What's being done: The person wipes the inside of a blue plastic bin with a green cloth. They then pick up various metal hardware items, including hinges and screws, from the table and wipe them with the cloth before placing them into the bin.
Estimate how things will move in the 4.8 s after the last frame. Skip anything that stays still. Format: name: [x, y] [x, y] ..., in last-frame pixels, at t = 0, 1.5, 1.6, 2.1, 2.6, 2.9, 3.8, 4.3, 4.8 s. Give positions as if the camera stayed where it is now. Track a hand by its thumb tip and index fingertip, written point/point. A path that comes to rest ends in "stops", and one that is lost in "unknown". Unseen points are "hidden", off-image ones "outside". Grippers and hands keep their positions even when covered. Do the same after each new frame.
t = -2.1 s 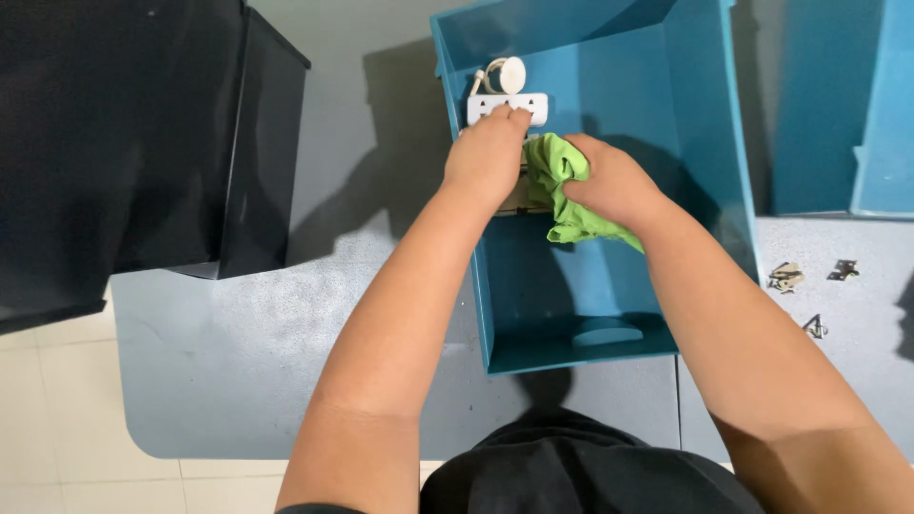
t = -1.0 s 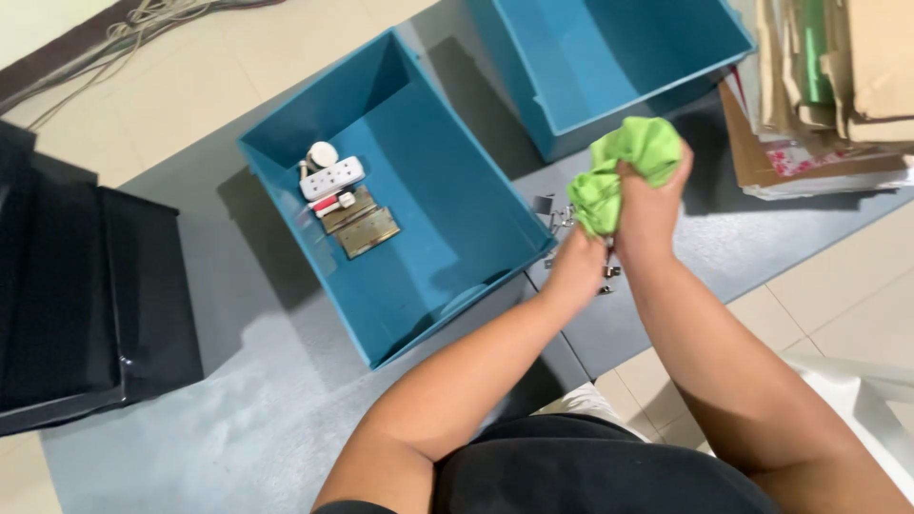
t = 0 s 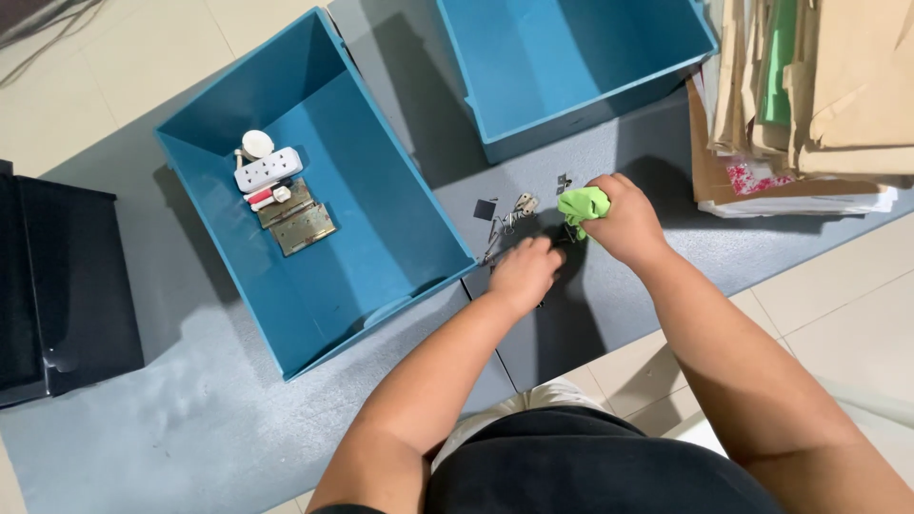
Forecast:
green cloth: [583, 206] [340, 200] [345, 199] [338, 192] [360, 193] [464, 185] [559, 212] [549, 221] [517, 195]
small slotted metal plate: [526, 204] [526, 204] [526, 204] [526, 204] [526, 204] hidden hidden [521, 204] [482, 183]
left hand: [552, 273]/[554, 265] [298, 196]/[304, 194] [305, 190]/[309, 190] [308, 188]/[311, 180] [353, 196]/[355, 190] [441, 199]/[452, 175] [510, 202]/[513, 202] [510, 203]/[518, 197] [478, 181]/[476, 170]
right hand: [586, 223]/[587, 197] [348, 213]/[351, 184] [350, 211]/[352, 182] [346, 207]/[350, 179] [375, 201]/[367, 169] [470, 192]/[467, 156] [581, 216]/[548, 192] [574, 223]/[540, 204] [530, 200]/[509, 177]

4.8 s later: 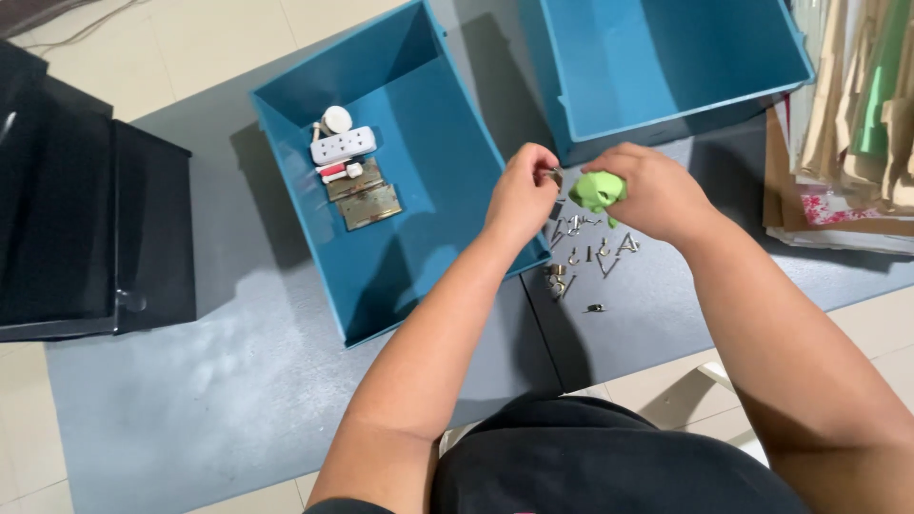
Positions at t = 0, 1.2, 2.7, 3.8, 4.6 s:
green cloth: [598, 190] [238, 258] [699, 165] [716, 167] [716, 167]
small slotted metal plate: [554, 177] [388, 195] [584, 215] [563, 232] hidden
left hand: [547, 176]/[547, 165] [386, 197]/[386, 189] [585, 210]/[590, 210] [554, 224]/[559, 223] [567, 240]/[567, 240]
right hand: [603, 199]/[585, 174] [425, 231]/[403, 204] [669, 213]/[662, 158] [591, 211]/[593, 208] [584, 197]/[580, 195]

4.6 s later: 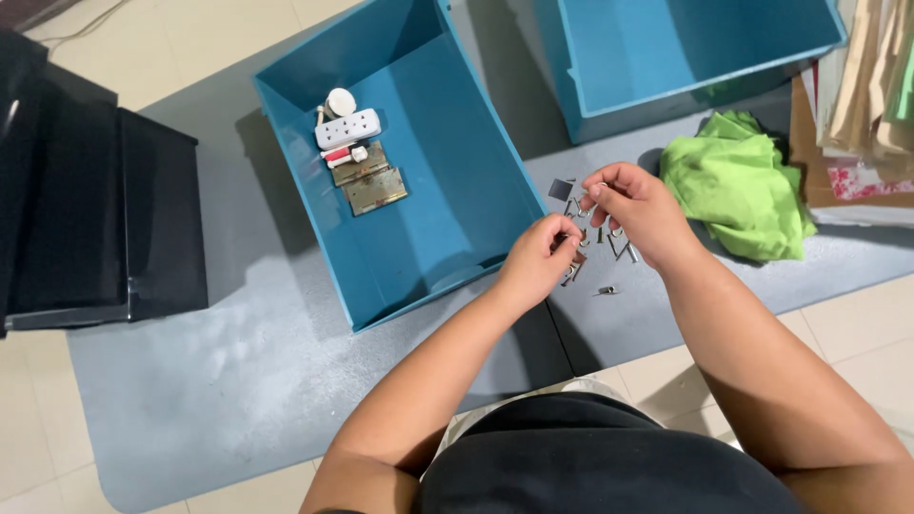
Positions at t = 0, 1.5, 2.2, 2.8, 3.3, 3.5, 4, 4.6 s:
small brass cabinet catch: [576, 261] [578, 178] [603, 180] [584, 171] [586, 188] [571, 193] [558, 193] [525, 196]
left hand: [576, 237]/[576, 237] [566, 176]/[577, 168] [590, 172]/[601, 174] [574, 166]/[587, 155] [565, 187]/[582, 174] [551, 189]/[568, 179] [539, 191]/[552, 178] [509, 197]/[517, 184]
right hand: [594, 191]/[589, 189] [603, 174]/[596, 170] [583, 259]/[585, 242] [635, 187]/[639, 175] [611, 182]/[621, 172] [594, 189]/[605, 182] [582, 199]/[577, 172] [569, 180]/[549, 169]

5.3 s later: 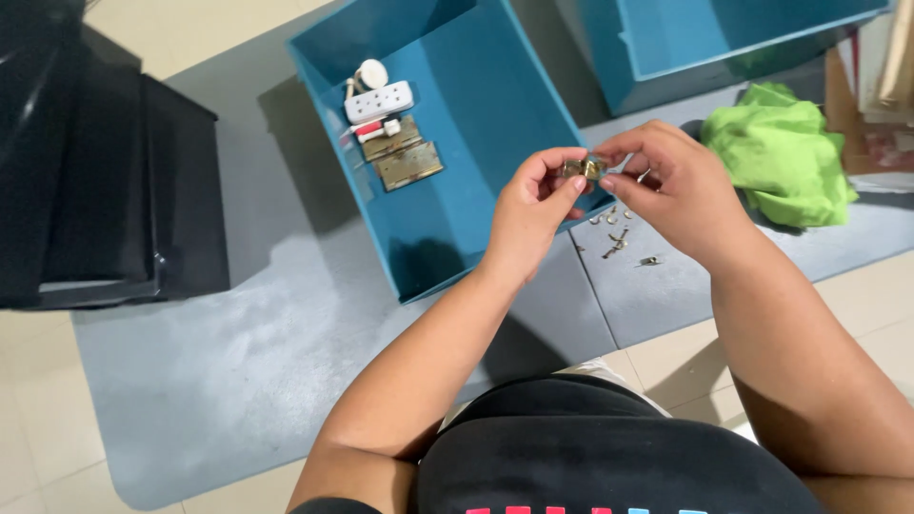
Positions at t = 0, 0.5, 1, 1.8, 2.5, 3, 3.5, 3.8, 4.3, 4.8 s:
small brass cabinet catch: [584, 168] [595, 170] [584, 173] [583, 186] [577, 193] [573, 189] [564, 184] [559, 180] [526, 185] [502, 189]
small brass screw: hidden hidden [661, 134] [589, 188] [574, 191] [577, 185] hidden hidden hidden hidden
left hand: [580, 178]/[583, 154] [594, 180]/[600, 156] [580, 180]/[584, 158] [590, 196]/[586, 179] [585, 200]/[577, 182] [580, 200]/[573, 179] [570, 202]/[561, 190] [558, 195]/[549, 175] [534, 191]/[526, 172] [509, 196]/[509, 174]
right hand: [608, 182]/[608, 159] [617, 248]/[615, 227] [662, 152]/[662, 139] [589, 180]/[587, 167] [588, 190]/[583, 179] [587, 185]/[585, 176] [570, 201]/[555, 187] [584, 181]/[552, 167] [546, 197]/[525, 170] [519, 193]/[502, 182]

